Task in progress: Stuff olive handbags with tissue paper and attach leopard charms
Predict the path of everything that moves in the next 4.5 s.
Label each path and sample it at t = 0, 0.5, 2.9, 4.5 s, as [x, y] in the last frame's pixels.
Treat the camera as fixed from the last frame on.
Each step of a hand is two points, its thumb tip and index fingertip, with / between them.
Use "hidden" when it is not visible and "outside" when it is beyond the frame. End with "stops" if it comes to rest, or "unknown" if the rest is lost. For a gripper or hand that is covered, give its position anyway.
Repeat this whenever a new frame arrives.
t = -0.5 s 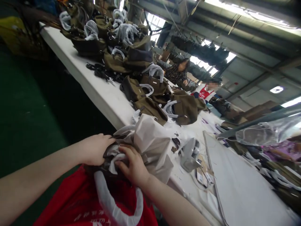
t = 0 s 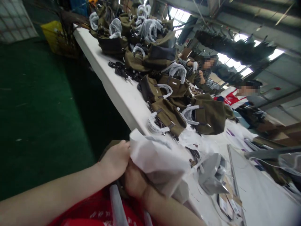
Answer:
olive handbag with wrapped handles: [118, 173] [132, 166] [118, 152] [121, 147]
white tissue paper sheet: [155, 164] [160, 160] [140, 157] hidden
left hand: [128, 154]/[133, 154] [135, 147]/[137, 149] [135, 155]/[130, 156] unknown
right hand: [118, 174]/[111, 165] [129, 161]/[122, 154] [145, 161]/[144, 158] [164, 149]/[157, 149]

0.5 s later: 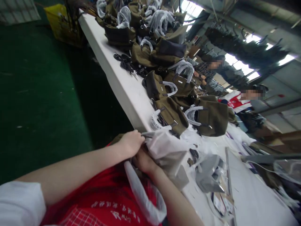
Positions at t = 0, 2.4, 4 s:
olive handbag with wrapped handles: [132, 160] [116, 144] [118, 140]
white tissue paper sheet: [162, 157] [142, 153] hidden
left hand: [138, 142]/[140, 145] [138, 151]/[133, 151] unknown
right hand: [131, 156]/[125, 148] [147, 156]/[146, 153] [166, 147]/[159, 146]

